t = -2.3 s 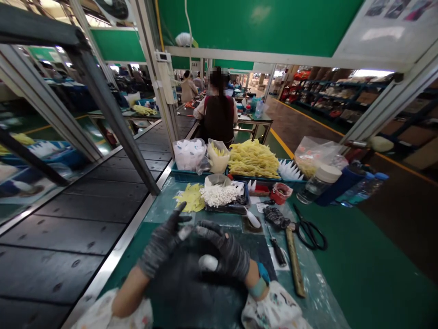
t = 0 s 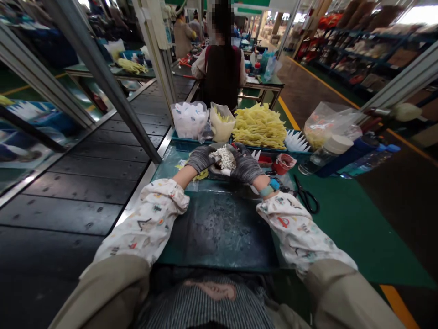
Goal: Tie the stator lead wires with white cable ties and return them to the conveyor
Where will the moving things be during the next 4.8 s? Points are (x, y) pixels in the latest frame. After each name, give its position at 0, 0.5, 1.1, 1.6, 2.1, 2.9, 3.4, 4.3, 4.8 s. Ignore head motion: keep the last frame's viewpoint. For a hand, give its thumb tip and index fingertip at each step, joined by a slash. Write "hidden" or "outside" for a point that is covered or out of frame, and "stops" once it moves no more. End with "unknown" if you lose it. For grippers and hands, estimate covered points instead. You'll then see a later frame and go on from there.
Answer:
red and black marker pen: hidden hidden hidden hidden hidden hidden hidden (244, 179) (256, 203)
red marker cap: hidden hidden hidden hidden hidden hidden hidden (222, 184) (214, 215)
left hand: (217, 158)/(215, 151) (215, 156)/(212, 149) (209, 177)/(220, 150) (213, 168)/(219, 160) (211, 175)/(218, 158) (206, 173)/(204, 153) (210, 175)/(204, 156) (226, 194)/(224, 176) (212, 212)/(217, 220)
right hand: (222, 171)/(225, 147) (233, 159)/(231, 144) (232, 174)/(231, 146) (224, 174)/(227, 149) unknown

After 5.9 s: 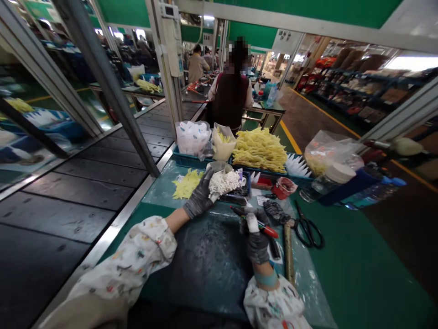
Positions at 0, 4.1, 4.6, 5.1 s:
red and black marker pen: (257, 222) (245, 224) stops
left hand: (214, 194)/(211, 169) (219, 223)/(223, 220) (217, 220)/(220, 221) (220, 222)/(221, 226)
right hand: (247, 210)/(246, 217) (228, 216)/(234, 212) stops

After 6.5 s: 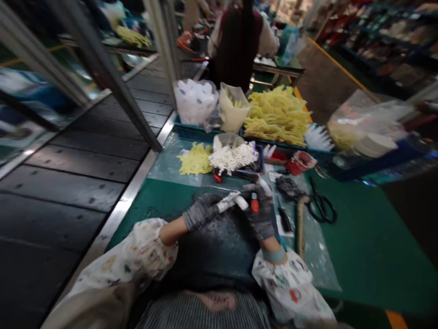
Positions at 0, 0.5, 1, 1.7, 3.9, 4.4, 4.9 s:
red and black marker pen: (255, 199) (257, 209) (260, 219) (263, 217) hidden (255, 206) (257, 207)
small bunch of white cable ties: (231, 197) (235, 195) (220, 188) (220, 190) (210, 183) (227, 201) (225, 199)
left hand: (235, 204)/(234, 209) (235, 201)/(235, 196) (224, 192)/(223, 194) (224, 194)/(224, 193) (216, 187)/(215, 193) (233, 210)/(227, 217) (230, 208)/(226, 215)

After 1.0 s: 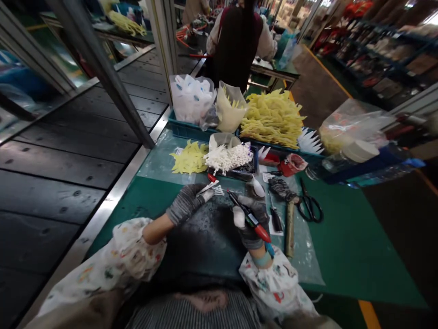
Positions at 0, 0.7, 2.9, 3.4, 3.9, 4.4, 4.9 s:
red and black marker pen: (250, 218) (253, 216) hidden (246, 206) (247, 206) (243, 205) (247, 205)
small bunch of white cable ties: (211, 187) (211, 190) (202, 182) (218, 200) (216, 199) (217, 200) (217, 203)
left hand: (215, 191)/(214, 193) (215, 193)/(215, 192) (208, 186)/(206, 192) (224, 209)/(218, 216) (221, 208)/(217, 214) (224, 207)/(219, 213) (226, 211)/(213, 218)

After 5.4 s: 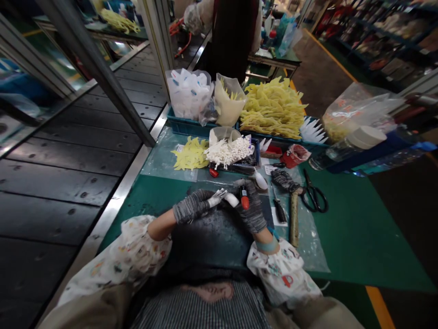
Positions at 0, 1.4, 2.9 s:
red and black marker pen: (244, 196) (239, 200) (251, 215)
left hand: (227, 198)/(223, 207) (225, 207)/(227, 209) (224, 196)/(213, 207)
right hand: (228, 192)/(237, 185) (225, 196)/(230, 190) (229, 203)/(229, 202)

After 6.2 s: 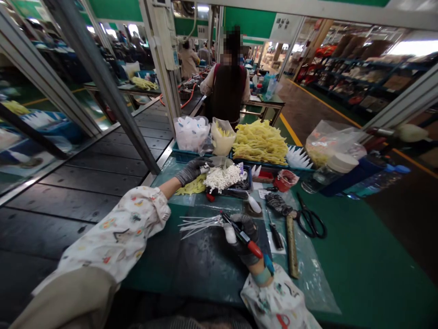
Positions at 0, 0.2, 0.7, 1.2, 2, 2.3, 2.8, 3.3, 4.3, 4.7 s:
red and black marker pen: hidden hidden hidden (251, 234) (239, 229) (242, 224) (240, 223) (240, 222) (251, 225) (244, 236)
small bunch of white cable ties: (209, 166) (208, 159) (208, 152) (202, 191) (215, 211) (216, 215) (216, 219) (216, 217) (212, 213) (212, 214)
left hand: (212, 170)/(210, 171) (215, 160)/(214, 160) (211, 143)/(207, 146) (200, 197)/(202, 194) (218, 216)/(220, 215) (219, 219)/(219, 223) (218, 222)/(220, 227) (216, 219)/(217, 223) (214, 216)/(214, 220) (213, 216)/(215, 219)

